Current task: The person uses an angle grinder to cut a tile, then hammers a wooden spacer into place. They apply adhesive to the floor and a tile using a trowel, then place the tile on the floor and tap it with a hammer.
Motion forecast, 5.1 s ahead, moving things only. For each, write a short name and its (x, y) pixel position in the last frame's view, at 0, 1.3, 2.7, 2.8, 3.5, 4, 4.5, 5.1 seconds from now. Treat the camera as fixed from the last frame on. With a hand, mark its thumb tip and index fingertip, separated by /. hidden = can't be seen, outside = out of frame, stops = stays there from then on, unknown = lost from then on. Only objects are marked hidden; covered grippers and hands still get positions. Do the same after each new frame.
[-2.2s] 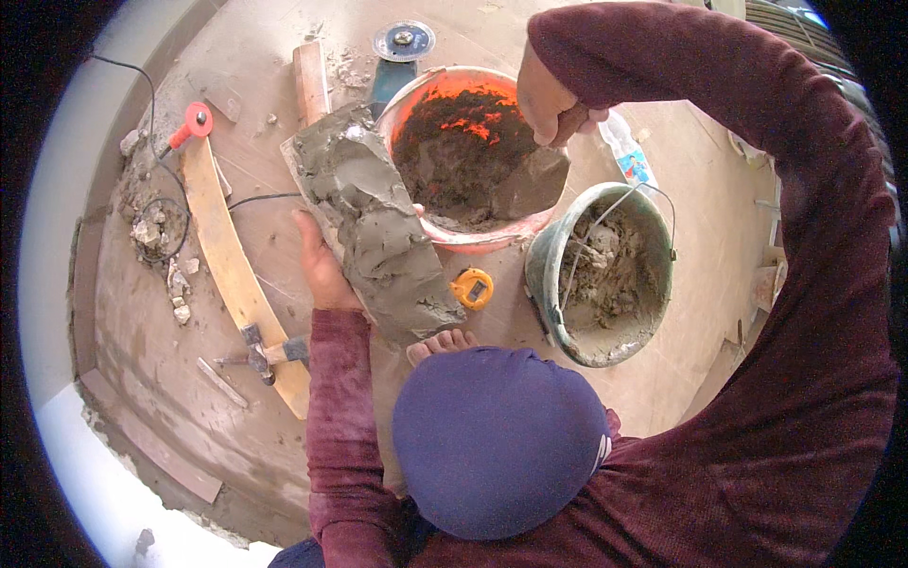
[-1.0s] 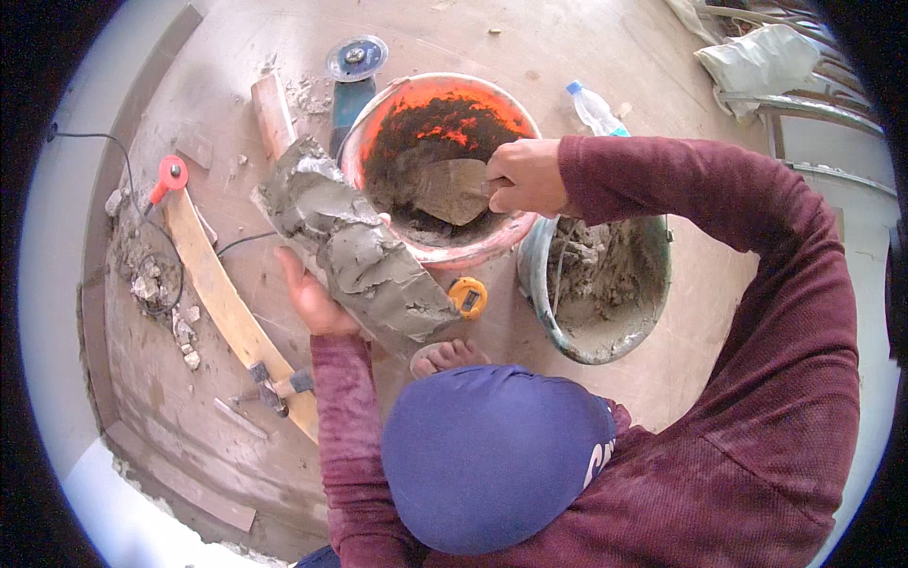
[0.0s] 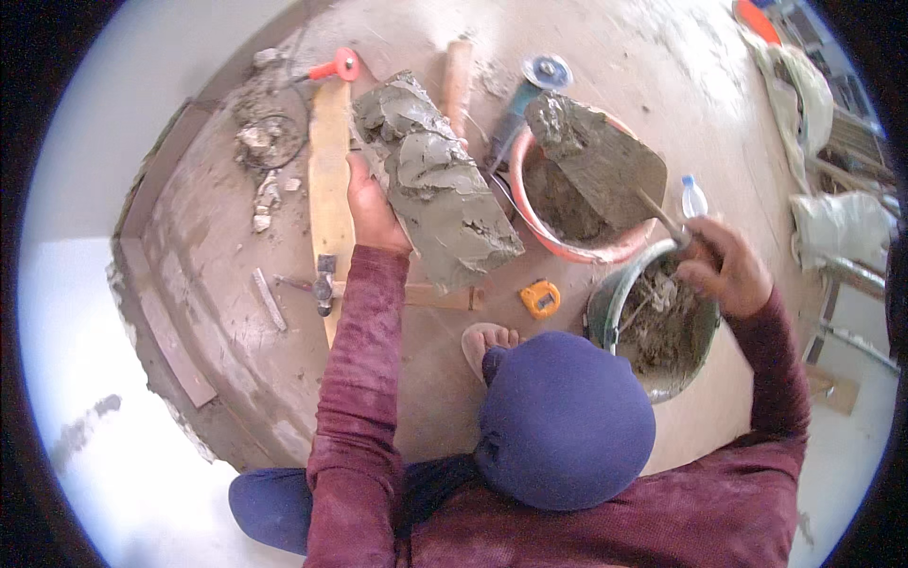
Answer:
mortar-coated skirting tile: (433, 182) (86, 291) (157, 457) (162, 464) (177, 455) (269, 436) (262, 429) (255, 430)
metal trowel: (613, 173) (594, 181) hidden hidden hidden hidden hidden hidden
left hand: (351, 148)/(414, 122) (51, 361)/(47, 290) (176, 498)/(140, 449) (184, 509)/(145, 456) (207, 492)/(183, 473) (293, 454)/(287, 437) (276, 446)/(271, 431) (266, 449)/(261, 434)
right hand: (682, 271)/(683, 241) (641, 197)/(646, 185) (185, 441)/(181, 422) (182, 438)/(184, 431) (171, 397)/(179, 399) (251, 407)/(255, 401) (241, 396)/(247, 392) (231, 403)/(237, 399)

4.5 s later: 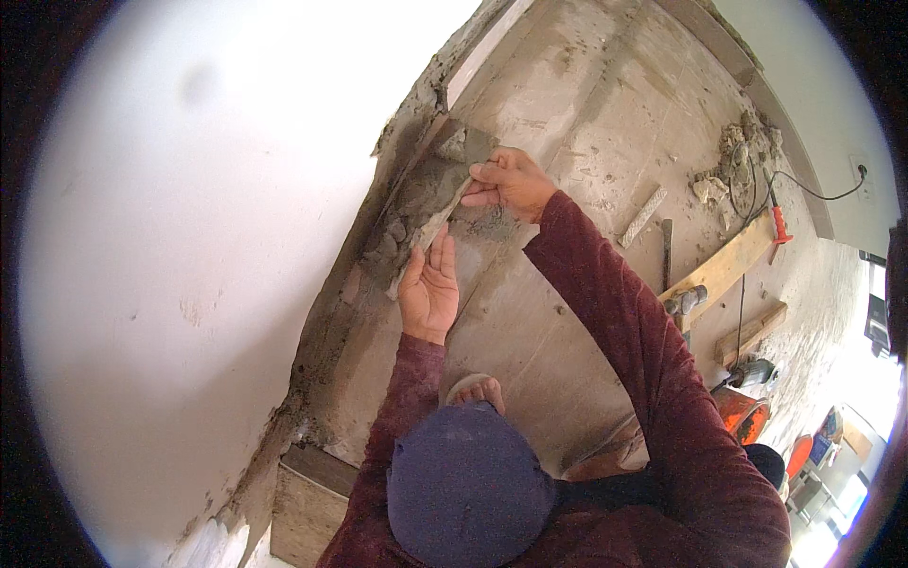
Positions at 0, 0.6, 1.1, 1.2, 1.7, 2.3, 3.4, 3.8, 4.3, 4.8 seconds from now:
mortar-coated skirting tile: (426, 210) (421, 198) (415, 188) (414, 189) (409, 157) (402, 164) (363, 169) (391, 175) (400, 174) (390, 200)
wooden-handled hammer: (684, 315) (684, 315) (684, 315) (684, 315) (684, 315) (684, 315) (684, 315) (692, 324) (608, 242) (508, 225)
left hand: (415, 247)/(425, 224) (398, 230)/(417, 210) (378, 224)/(403, 207) (375, 224)/(400, 208) (360, 219)/(384, 204) (361, 213)/(387, 187) (333, 210)/(362, 192) (372, 217)/(394, 206) (377, 215)/(403, 202) (381, 218)/(403, 208)
right hand: (476, 165)/(479, 172) (456, 147)/(456, 152) (432, 146)/(446, 123) (428, 148)/(452, 121) (408, 169)/(449, 125) (401, 169)/(442, 116) (672, 301)/(683, 270) (681, 331)/(685, 329) (647, 244)/(630, 227) (557, 224)/(540, 213)

